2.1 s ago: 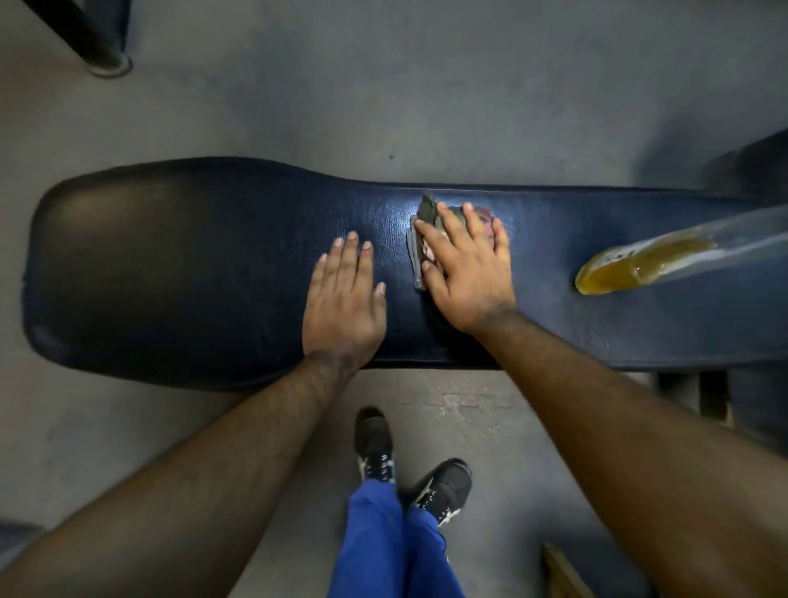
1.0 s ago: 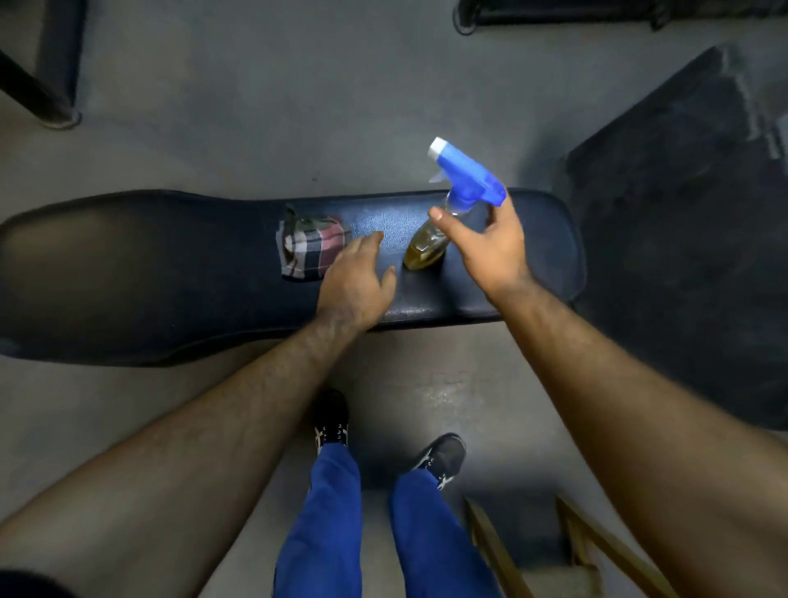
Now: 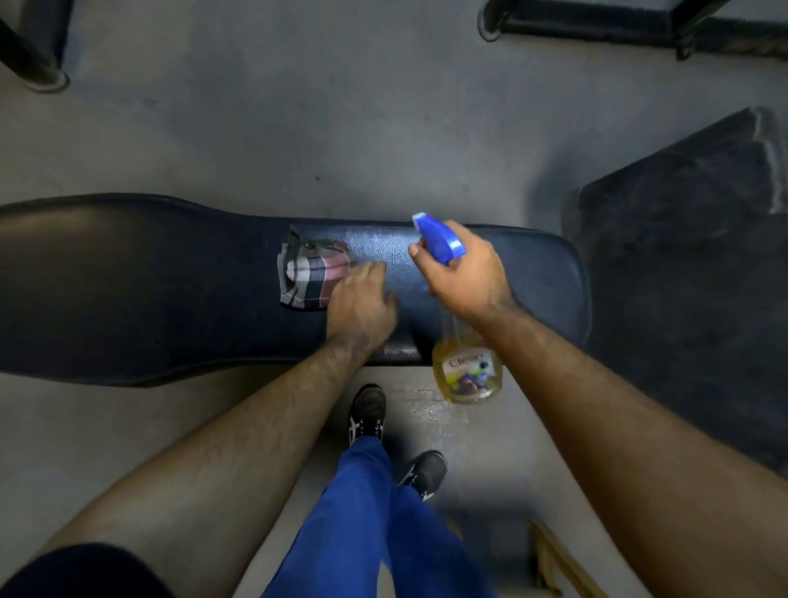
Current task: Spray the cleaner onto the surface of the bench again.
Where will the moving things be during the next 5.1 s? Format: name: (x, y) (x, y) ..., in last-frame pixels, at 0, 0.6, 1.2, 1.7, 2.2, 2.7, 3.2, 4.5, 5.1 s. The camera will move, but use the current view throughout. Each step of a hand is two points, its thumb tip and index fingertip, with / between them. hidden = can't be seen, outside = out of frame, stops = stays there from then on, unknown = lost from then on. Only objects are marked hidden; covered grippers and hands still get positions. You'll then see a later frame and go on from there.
spray bottle with blue trigger head: (458, 321) (446, 347) (517, 354) (569, 366) (582, 429) (525, 441) (498, 416) (394, 392) (308, 398)
left hand: (393, 291)/(380, 260) (396, 314)/(378, 282) (460, 305)/(440, 271) (517, 315)/(495, 277) (518, 314)/(498, 276) (468, 315)/(453, 285) (405, 324)/(389, 293) (345, 351)/(339, 309) (310, 389)/(314, 373)
right hand: (410, 245)/(432, 256) (411, 269)/(428, 284) (502, 273)/(511, 292) (573, 291)/(574, 308) (582, 348)/(583, 366) (517, 367)/(522, 371) (481, 337)/(493, 350) (372, 314)/(385, 325) (289, 343)/(304, 339)

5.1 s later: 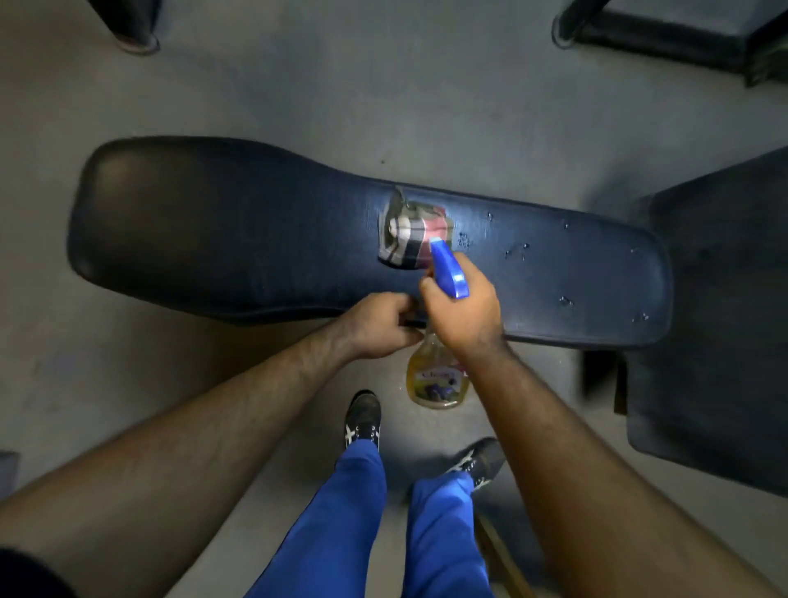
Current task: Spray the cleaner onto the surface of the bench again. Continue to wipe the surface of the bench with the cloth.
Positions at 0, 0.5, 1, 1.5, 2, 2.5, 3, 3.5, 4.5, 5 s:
plaid cloth: (415, 233) (415, 233) (415, 233) (415, 233) (415, 233) (410, 232) (410, 226) (442, 244) (485, 282) (472, 287)
spray bottle with blue trigger head: (441, 333) (359, 215) (365, 226) (369, 240) (377, 230) stops
left hand: (421, 335)/(421, 323) (375, 257)/(351, 252) (372, 243)/(348, 238) (382, 273)/(344, 274) (432, 301)/(418, 293) (425, 299)/(399, 272) (423, 296)/(396, 273) (423, 297)/(397, 270) (409, 302)/(401, 272) (431, 260)/(429, 234)
right hand: (425, 281)/(433, 281) (331, 207)/(352, 193) (343, 229)/(356, 200) (413, 270)/(423, 229) (458, 268)/(459, 258) (409, 244)/(398, 226) (398, 239)/(401, 205) (440, 263)/(430, 235) (472, 292)/(473, 263) (457, 305)/(459, 273)

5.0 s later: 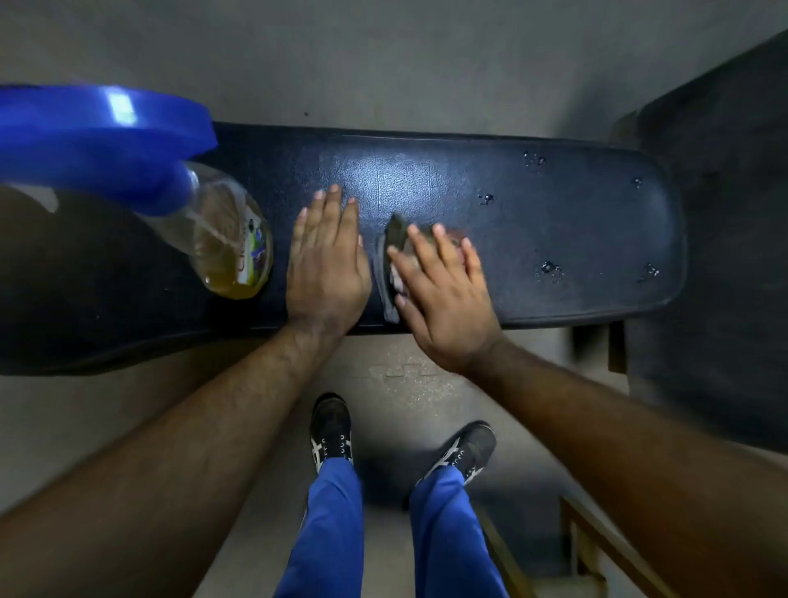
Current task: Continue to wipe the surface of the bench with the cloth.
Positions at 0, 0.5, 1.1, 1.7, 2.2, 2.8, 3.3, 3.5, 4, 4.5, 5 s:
plaid cloth: (421, 266) (429, 155) (457, 165) (503, 167) (494, 256) (516, 286) (517, 171) (540, 135) (537, 216) (582, 254) (611, 222)
left hand: (354, 237)/(346, 197) (367, 237)/(344, 196) (394, 242)/(378, 195) (400, 236)/(382, 196) (407, 236)/(389, 199) (466, 198)/(449, 163) (468, 198)/(449, 162) (465, 199)/(447, 163) (469, 201)/(450, 165) (515, 249)/(511, 214) (537, 201)/(527, 163)
right hand: (401, 296)/(398, 249) (407, 179)/(412, 142) (436, 190)/(438, 148) (473, 191)/(486, 151) (475, 280)/(474, 235) (504, 307)/(493, 262) (498, 191)/(487, 155) (524, 142)/(514, 118) (527, 248)/(511, 207) (551, 274)/(556, 234) (597, 238)/(584, 204)

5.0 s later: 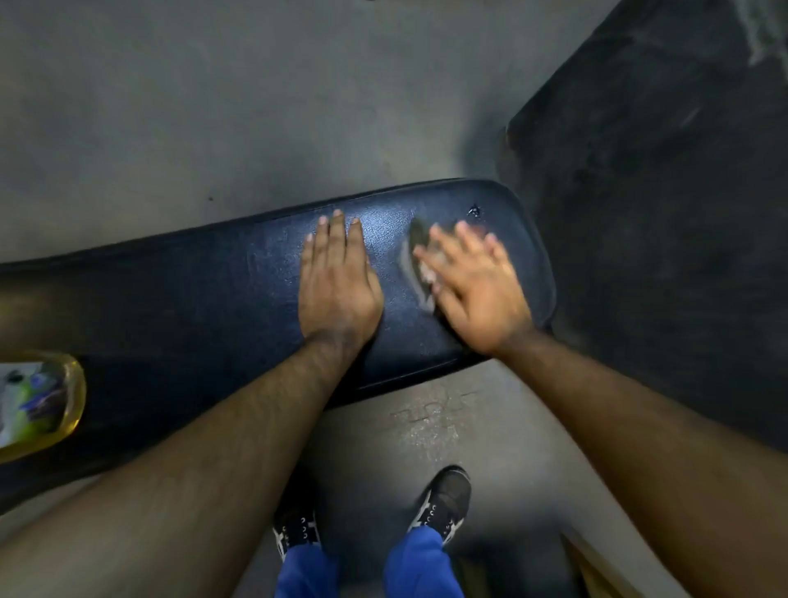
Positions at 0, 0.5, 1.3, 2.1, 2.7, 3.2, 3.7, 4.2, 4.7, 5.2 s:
plaid cloth: (443, 263) (418, 218) (504, 224) (518, 286) (434, 303) (344, 231) (388, 266) (264, 367) (224, 268) (262, 285)
left hand: (364, 259)/(350, 222) (363, 257)/(346, 221) (418, 276)/(397, 237) (420, 275)/(402, 234) (337, 298)/(314, 257) (334, 295)/(313, 261) (278, 337)/(256, 297) (207, 359)/(172, 320) (174, 365)/(144, 323) (150, 412)/(138, 363)
right hand: (439, 280)/(423, 246) (407, 243)/(393, 212) (478, 253)/(493, 213) (504, 308)/(506, 270) (424, 323)/(414, 284) (332, 257)/(318, 226) (364, 295)/(375, 253) (259, 411)/(239, 368) (200, 300)/(201, 259) (242, 320)/(259, 275)

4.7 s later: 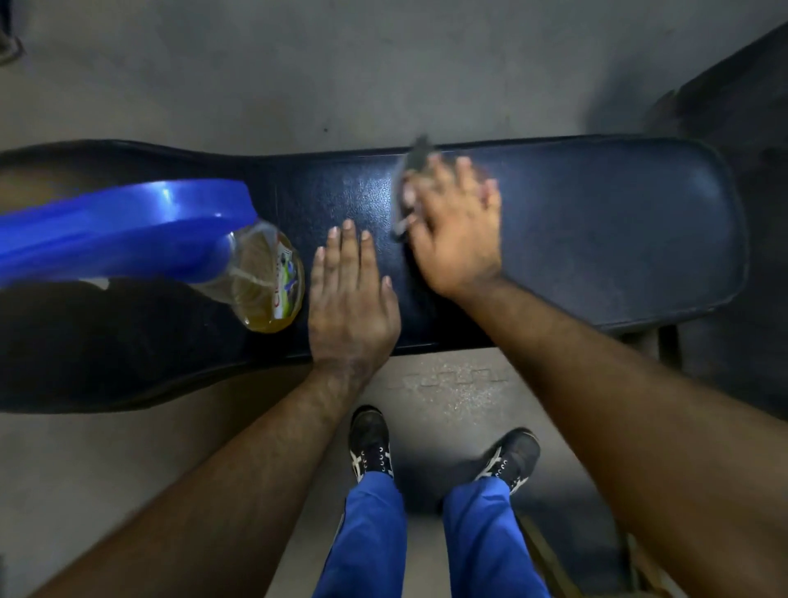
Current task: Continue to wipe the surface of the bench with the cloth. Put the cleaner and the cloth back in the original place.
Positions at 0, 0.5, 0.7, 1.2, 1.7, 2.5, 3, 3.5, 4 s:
plaid cloth: (440, 192) (473, 215) (426, 286) (375, 279) (342, 172) (304, 325) outside outside outside
spray bottle with blue trigger head: (209, 259) (209, 259) (209, 259) (219, 264) (57, 208) (19, 307) hidden hidden hidden
left hand: (382, 278)/(357, 234) (373, 316)/(362, 269) (357, 344)/(340, 307) (293, 304)/(228, 305) (182, 266)/(176, 264) (191, 341)/(186, 326) outside/(402, 555) unknown
right hand: (415, 220)/(413, 180) (450, 246)/(463, 206) (411, 325)/(407, 271) (342, 317)/(349, 259) (303, 205)/(327, 159) (317, 361)/(295, 325) outside outside outside

